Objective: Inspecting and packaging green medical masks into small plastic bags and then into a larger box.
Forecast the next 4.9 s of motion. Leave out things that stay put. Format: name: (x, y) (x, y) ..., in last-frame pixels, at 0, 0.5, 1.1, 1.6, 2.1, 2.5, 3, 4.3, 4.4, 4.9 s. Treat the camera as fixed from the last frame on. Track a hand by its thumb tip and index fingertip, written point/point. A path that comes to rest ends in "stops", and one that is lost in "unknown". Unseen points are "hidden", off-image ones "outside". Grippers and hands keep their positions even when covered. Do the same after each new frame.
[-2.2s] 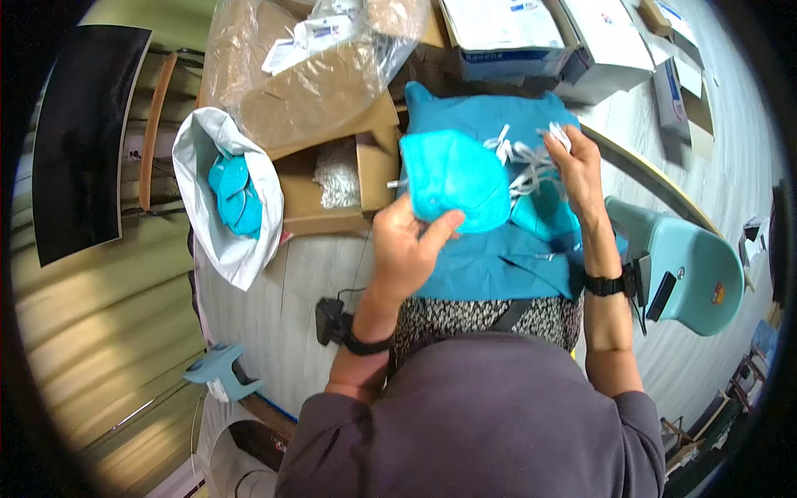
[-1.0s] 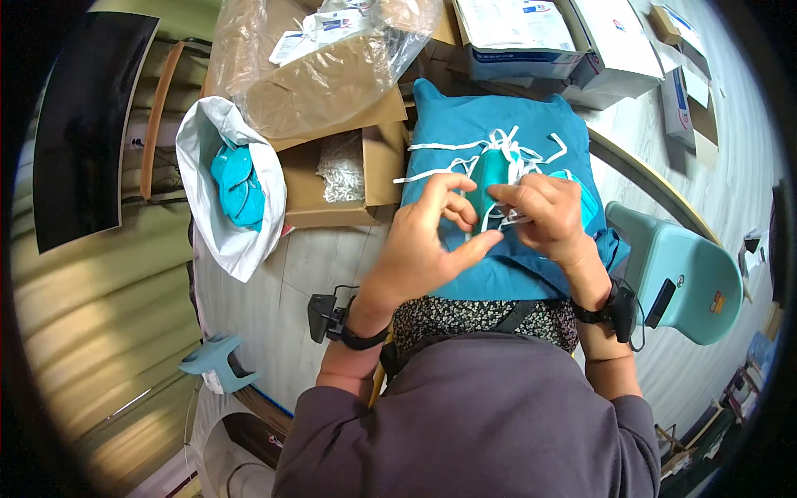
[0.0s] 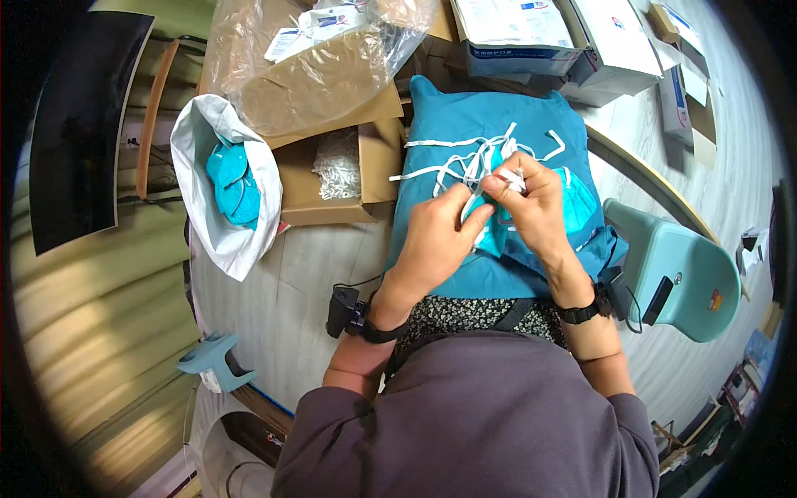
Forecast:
turquoise folded mask: (491, 205) (436, 152) (454, 202) (219, 178) (226, 165) stops
turquoise folded mask: (575, 203) (575, 203) (575, 203) (575, 203) (575, 203) (575, 203) (582, 198) (628, 215) (598, 215) (568, 251)
small bunch of white straps: (512, 181) (520, 172) (529, 157) (534, 159) (504, 144) (479, 169) (464, 192) hidden hidden hidden
left hand: (486, 212)/(471, 214) (446, 176)/(450, 176) (465, 220)/(464, 216) (233, 192)/(241, 190) (521, 202)/(492, 98) (472, 172)/(490, 153) (470, 199)/(478, 176) (417, 211)/(434, 234) (366, 166)/(424, 213) (563, 183)/(566, 230)
right hand: (483, 182)/(495, 187) (494, 171)/(501, 176) (525, 160)/(524, 154) (516, 156)/(520, 165) (510, 125)/(496, 135) (565, 169)/(561, 146) (605, 208)/(611, 198) (649, 177)/(636, 171) (624, 179)/(610, 175) (607, 177)/(606, 150)

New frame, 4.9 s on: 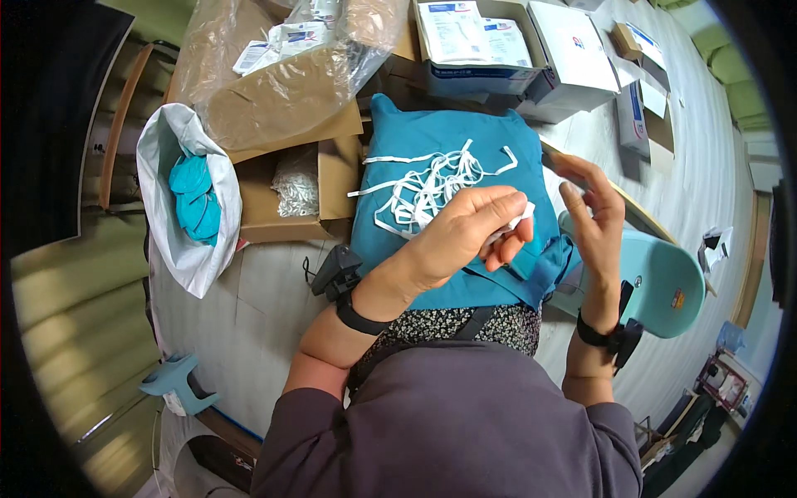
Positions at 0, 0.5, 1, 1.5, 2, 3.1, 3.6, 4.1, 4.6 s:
turquoise folded mask: (528, 253) (526, 221) (518, 250) (530, 289) (487, 261) (466, 255) (452, 244) (463, 266) (464, 196)
left hand: (521, 193)/(525, 237) (536, 241)/(537, 253) (489, 276)/(472, 308) (439, 299)/(417, 327) (443, 216)/(477, 213) (345, 163)/(344, 168) (443, 208)/(441, 248) (457, 240)/(457, 266) (438, 221)/(434, 224)
right hand: (565, 188)/(563, 164) (529, 234)/(567, 236) (553, 242)/(591, 262) (603, 215)/(632, 243) (511, 227)/(556, 247) (523, 204)/(549, 235) (444, 330)/(476, 312) (429, 378)/(463, 349) (522, 251)/(534, 241)

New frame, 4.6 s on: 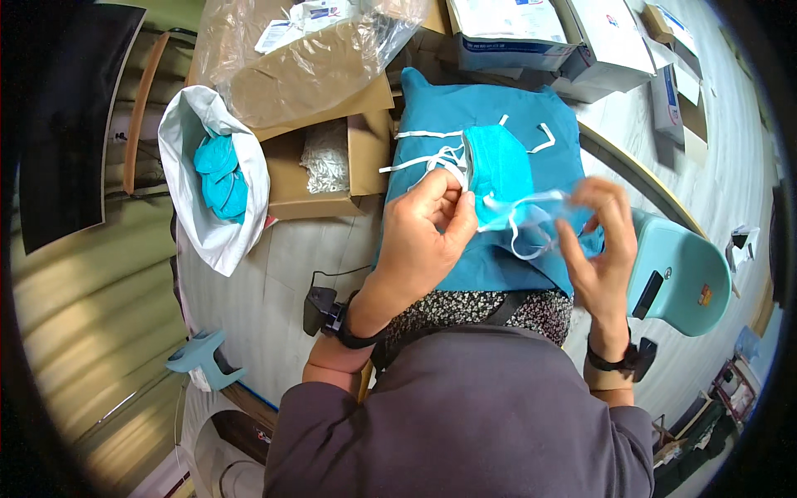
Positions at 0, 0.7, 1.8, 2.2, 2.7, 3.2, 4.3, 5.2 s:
turquoise folded mask: (498, 174) (513, 167) (495, 165) (493, 203) (534, 208) (479, 221) (465, 193) (261, 162)
left hand: (472, 200)/(467, 203) (512, 213)/(505, 207) (498, 204)/(493, 182) (482, 230)/(480, 212) (461, 192)/(456, 169) (460, 213)/(457, 216) (447, 206)/(440, 208) (240, 187)/(245, 192)
right hand: (558, 234)/(571, 224) (528, 203)/(536, 203) (513, 215)/(526, 211) (537, 182)/(538, 180) (536, 232)/(544, 204) (508, 278)/(517, 245) (524, 191)/(525, 162) (532, 156)/(531, 139)

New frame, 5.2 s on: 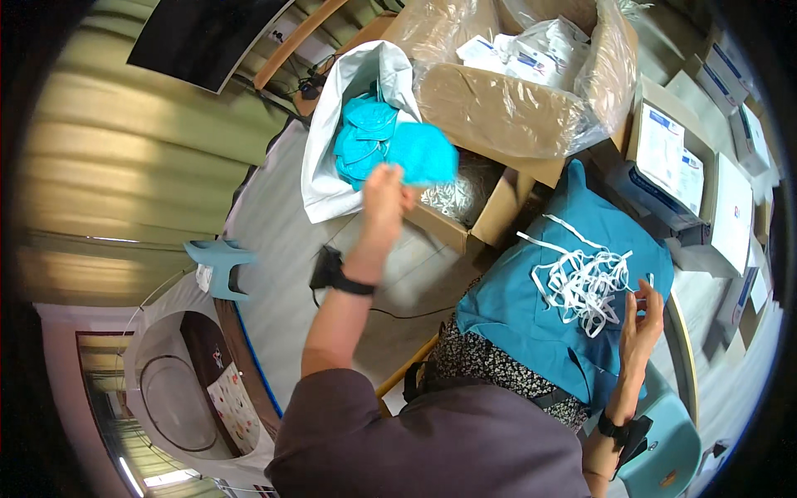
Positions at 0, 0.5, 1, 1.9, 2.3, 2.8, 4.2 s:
turquoise folded mask: (422, 153) (369, 105) stops
tangled pile of white straps: (583, 281) (583, 281) (565, 305) (459, 186) stops
left hand: (396, 162)/(397, 169) (553, 310)/(583, 225) (554, 300)/(575, 292) (451, 171)/(431, 146) (555, 318)/(578, 271) (580, 347)/(603, 320) (586, 406)/(604, 396)
right hand: (633, 295)/(640, 282) (638, 289)/(653, 273) (626, 319)/(626, 306) (631, 337)/(634, 327) (614, 358)/(653, 337) (670, 330)/(666, 344) (661, 143)/(679, 136)

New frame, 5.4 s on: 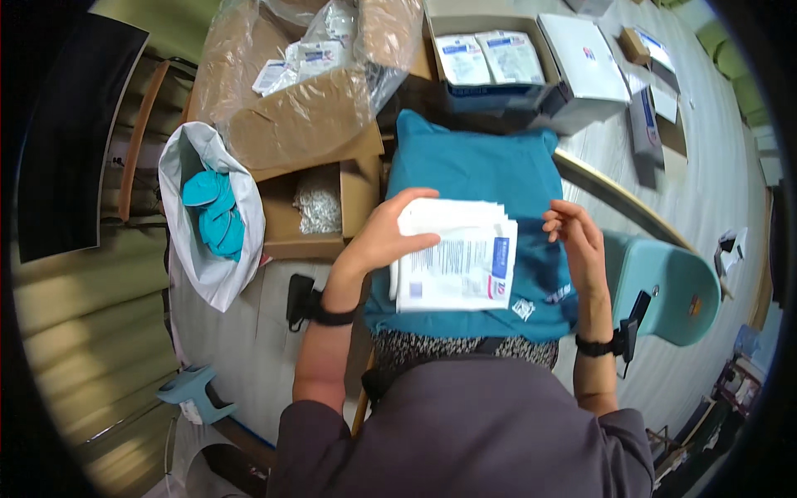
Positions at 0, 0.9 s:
left hand: (434, 239)/(434, 195) (487, 270)/(483, 259)
right hand: (572, 223)/(552, 203) (499, 273)/(509, 256)

